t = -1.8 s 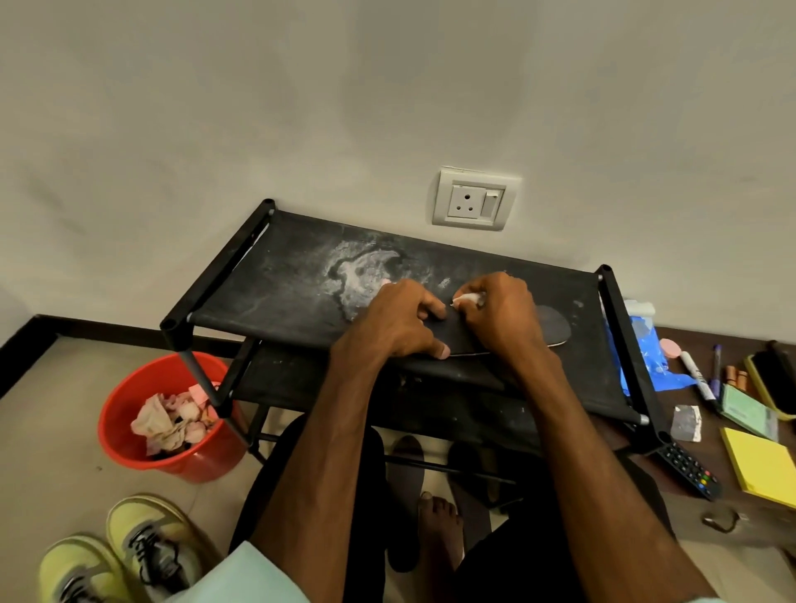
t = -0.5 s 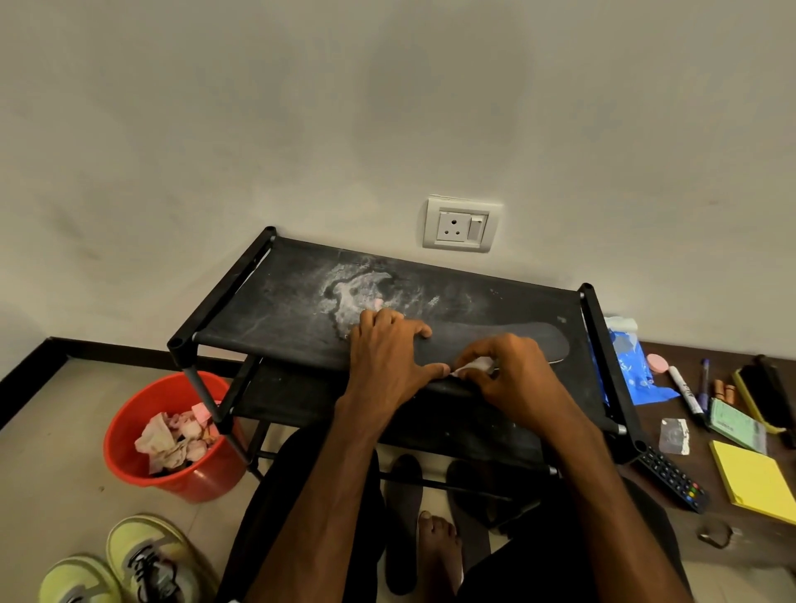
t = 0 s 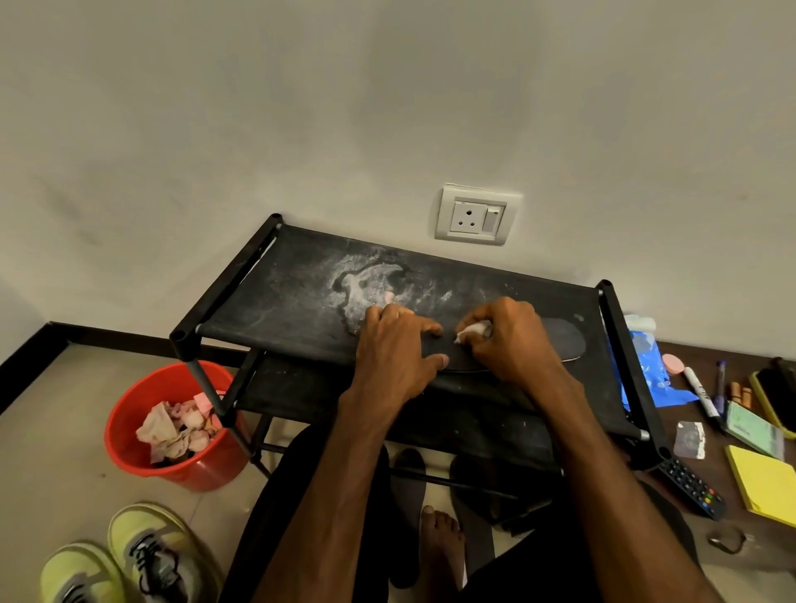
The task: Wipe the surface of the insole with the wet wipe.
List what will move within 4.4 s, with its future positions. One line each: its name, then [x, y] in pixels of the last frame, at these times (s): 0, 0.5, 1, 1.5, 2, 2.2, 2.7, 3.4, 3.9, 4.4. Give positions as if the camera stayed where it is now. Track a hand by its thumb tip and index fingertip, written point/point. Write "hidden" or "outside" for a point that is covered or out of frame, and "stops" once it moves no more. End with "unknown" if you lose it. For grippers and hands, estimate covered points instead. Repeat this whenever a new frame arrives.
white wet wipe: [474, 331] [466, 339] [470, 351] [458, 307] [458, 349] [452, 315] [439, 348] [421, 328] [430, 308] [418, 312]
left hand: [452, 356]/[441, 324] [446, 353]/[419, 312] [434, 354]/[419, 311] [433, 353]/[412, 306] [422, 355]/[410, 301] [422, 354]/[413, 305] [421, 360]/[401, 303] [403, 358]/[378, 274] [405, 361]/[385, 273] [404, 357]/[368, 267]
right hand: [470, 337]/[458, 332] [459, 343]/[450, 339] [460, 360]/[453, 361] [453, 311]/[446, 306] [446, 358]/[439, 355] [445, 321]/[436, 320] [432, 354]/[416, 352] [419, 335]/[406, 331] [428, 312]/[421, 310] [413, 317]/[404, 312]

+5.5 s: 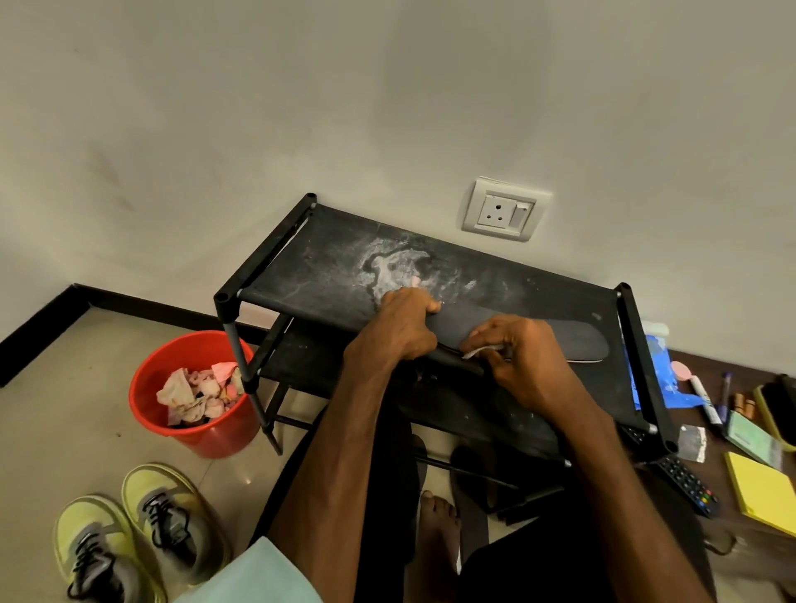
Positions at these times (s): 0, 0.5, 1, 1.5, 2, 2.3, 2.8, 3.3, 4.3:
white wet wipe: [484, 351] [577, 329] [560, 330] [561, 338] [556, 338] [516, 342] [559, 341] [551, 343] [541, 323]
left hand: [419, 338]/[437, 310] [451, 339]/[435, 301] [450, 344]/[448, 285] [461, 327]/[440, 289] [457, 325]/[441, 286] [457, 328]/[446, 288] [460, 326]/[450, 286] stops
right hand: [488, 355]/[464, 351] [570, 327]/[562, 323] [547, 333]/[545, 326] [546, 338]/[546, 332] [549, 339]/[546, 337] [519, 348]/[508, 345] [557, 343]/[551, 339] [546, 349]/[544, 349] [524, 327]/[524, 323]

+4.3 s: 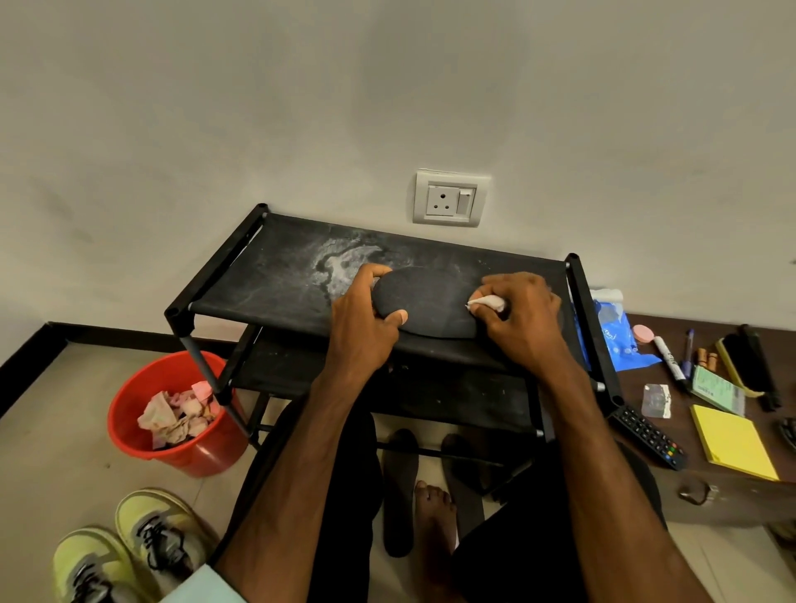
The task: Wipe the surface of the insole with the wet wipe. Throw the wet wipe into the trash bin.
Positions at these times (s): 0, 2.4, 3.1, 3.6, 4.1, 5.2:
white wet wipe: [488, 303] [284, 473] [298, 474] [291, 472] [290, 465] [203, 450]
dark grey insole: [463, 305] [261, 534] [281, 536] [283, 537] [283, 527] [271, 530]
left hand: [407, 312]/[391, 273] [240, 525]/[244, 524] [272, 527]/[265, 534] [270, 532]/[254, 538] [271, 523]/[255, 530] [199, 448]/[208, 443]
right hand: [473, 308]/[471, 305] [286, 480]/[296, 466] [302, 476]/[311, 472] [291, 479]/[300, 473] [288, 471]/[300, 465] [201, 455]/[213, 444]

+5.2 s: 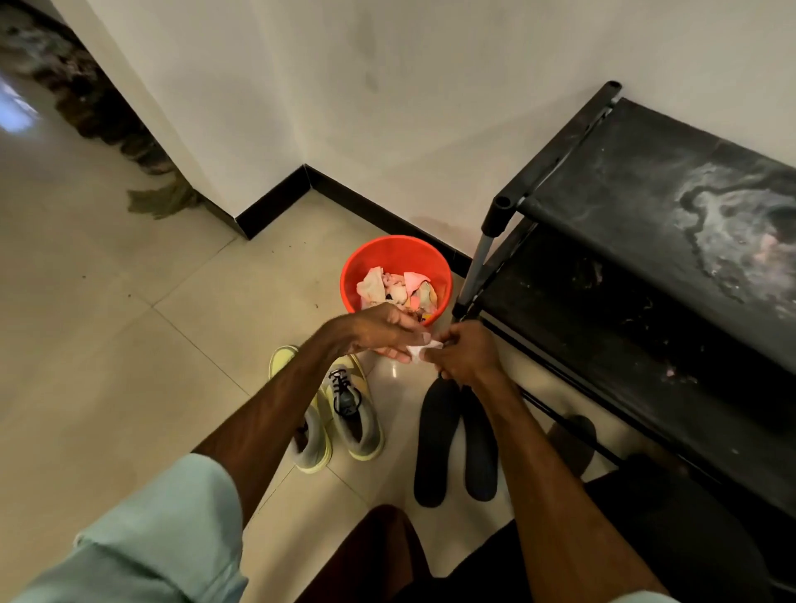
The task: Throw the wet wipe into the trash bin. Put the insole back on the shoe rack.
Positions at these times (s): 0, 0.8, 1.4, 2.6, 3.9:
white wet wipe: [423, 351] [408, 304] [407, 311] stops
left hand: [421, 347]/[425, 344] [402, 305]/[398, 297] [395, 307]/[394, 302] [457, 383]/[467, 377] [458, 425]/[450, 410]
right hand: [421, 355]/[433, 350] [406, 364]/[413, 346] [416, 376]/[422, 371] [482, 408]/[483, 412] [496, 443]/[509, 442]

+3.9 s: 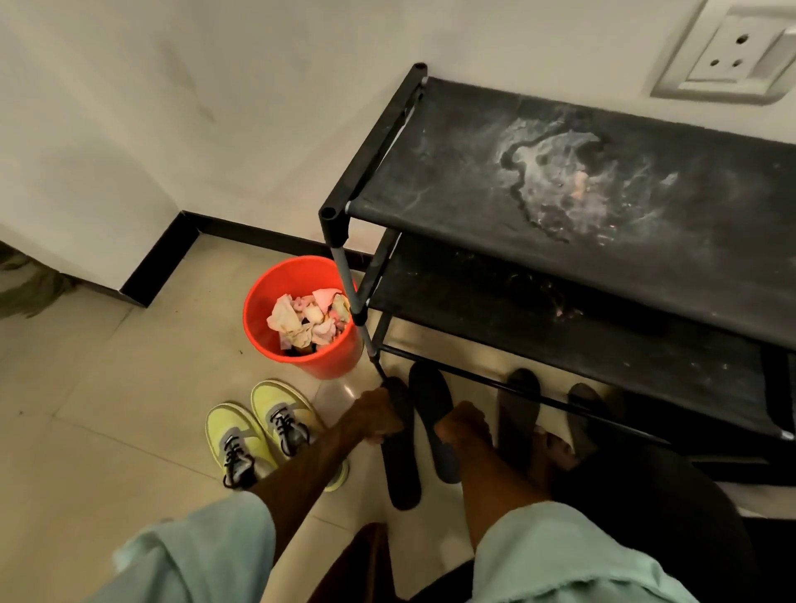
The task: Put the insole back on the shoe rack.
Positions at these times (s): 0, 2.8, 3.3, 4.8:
dark grey insole: [399, 445] [350, 429] [256, 524] [410, 282]
dark grey insole: [434, 420] [391, 428] [391, 461] [474, 300]
left hand: [400, 425]/[391, 412] [329, 432]/[319, 446] [214, 594]/[228, 587] [390, 330]/[384, 334]
right hand: [443, 427]/[456, 421] [396, 444]/[393, 456] [428, 536]/[423, 533] [463, 362]/[468, 358]

